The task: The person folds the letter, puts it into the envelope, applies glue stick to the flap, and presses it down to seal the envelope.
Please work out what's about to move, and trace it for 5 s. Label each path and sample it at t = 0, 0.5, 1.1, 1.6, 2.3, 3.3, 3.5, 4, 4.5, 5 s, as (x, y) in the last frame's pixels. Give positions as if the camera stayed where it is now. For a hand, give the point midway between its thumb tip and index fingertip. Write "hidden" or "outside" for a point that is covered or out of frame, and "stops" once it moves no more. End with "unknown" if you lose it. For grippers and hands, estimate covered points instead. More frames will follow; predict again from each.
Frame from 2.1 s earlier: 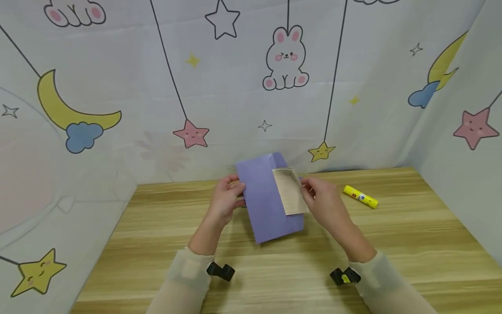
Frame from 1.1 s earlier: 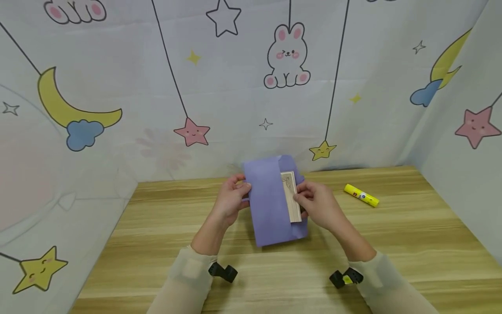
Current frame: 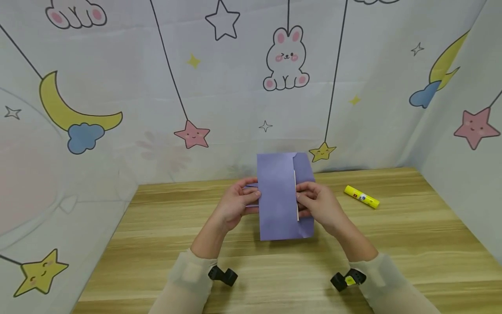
purple envelope: (283, 196) (283, 197) (284, 196) (281, 194) (264, 175) (271, 185) (272, 191) (276, 214) (278, 225) (277, 227)
left hand: (257, 186) (257, 186) (258, 187) (257, 189) (244, 182) (230, 180) (232, 187) (235, 212) (238, 225) (238, 228)
right hand: (289, 193) (290, 195) (290, 195) (290, 191) (298, 181) (300, 187) (302, 190) (304, 207) (306, 217) (305, 221)

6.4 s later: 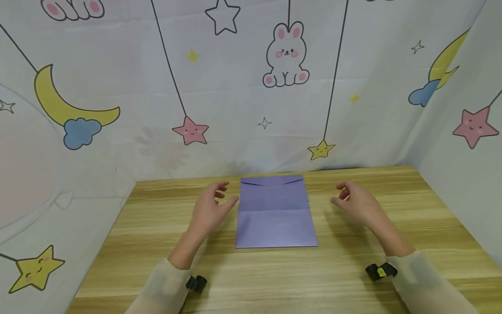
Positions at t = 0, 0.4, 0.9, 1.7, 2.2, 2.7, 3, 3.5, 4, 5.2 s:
yellow glue stick: hidden (357, 191) (355, 191) (352, 187) (321, 185) (290, 189) (279, 193) (272, 196) stops
yellow glue stick cap: hidden (347, 188) (347, 188) (343, 182) (315, 174) (295, 178) (288, 184) (283, 189) (280, 192) (281, 193)
left hand: (231, 190) (230, 185) (230, 187) (233, 187) (240, 188) (261, 191) (269, 194) (270, 196) (267, 197) (265, 198)
right hand: (327, 193) (344, 186) (346, 189) (340, 187) (311, 180) (285, 185) (276, 191) (270, 195) (274, 191) (274, 192)

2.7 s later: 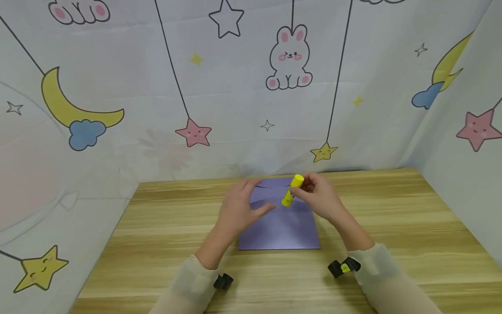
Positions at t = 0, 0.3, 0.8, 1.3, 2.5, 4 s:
yellow glue stick: (293, 191) (282, 195) (274, 198) (272, 199) stops
yellow glue stick cap: (298, 180) (290, 186) (286, 191) (282, 194) (284, 195) (283, 199)
left hand: (263, 193) (271, 196) (273, 198) (270, 199) stops
right hand: (288, 187) (278, 192) (273, 197) (277, 193) stops

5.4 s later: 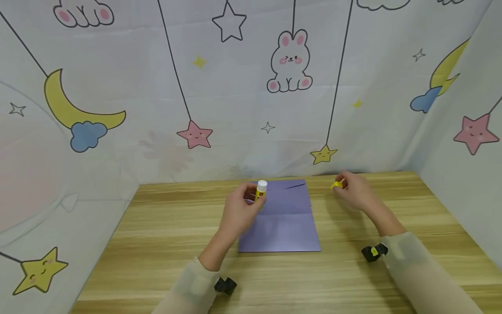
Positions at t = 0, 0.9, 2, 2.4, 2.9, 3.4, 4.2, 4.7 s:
right hand: (328, 184) (330, 181) (266, 198) (268, 196) (268, 197) stops

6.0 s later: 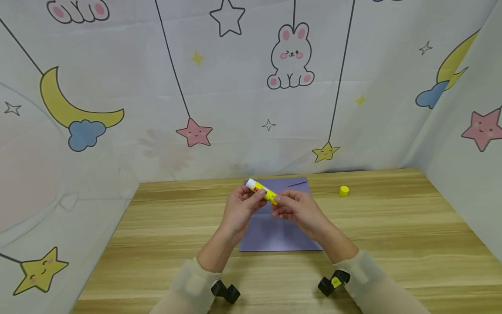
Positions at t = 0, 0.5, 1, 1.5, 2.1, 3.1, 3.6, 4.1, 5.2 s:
yellow glue stick: (263, 191) (262, 190) (262, 190) (271, 186) (298, 187) (300, 206) (288, 214) (285, 213) (276, 214)
left hand: (259, 189) (259, 188) (259, 188) (260, 187) (250, 190) (254, 226) stops
right hand: (269, 198) (268, 199) (270, 196) (274, 188) (298, 183) (293, 201) (280, 208) (276, 211) (267, 211)

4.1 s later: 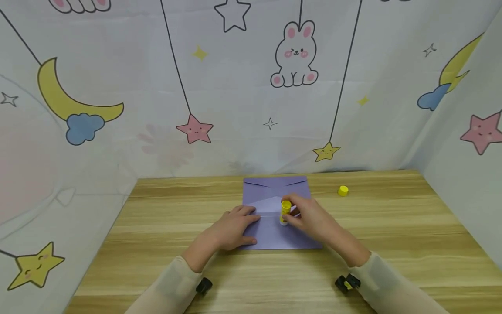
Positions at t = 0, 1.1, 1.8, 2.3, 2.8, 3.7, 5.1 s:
yellow glue stick: (285, 212) (276, 213) (293, 213) (267, 216) (274, 212) (280, 217) (302, 204)
right hand: (277, 210) (268, 209) (283, 211) (258, 213) (266, 209) (272, 215) (294, 199)

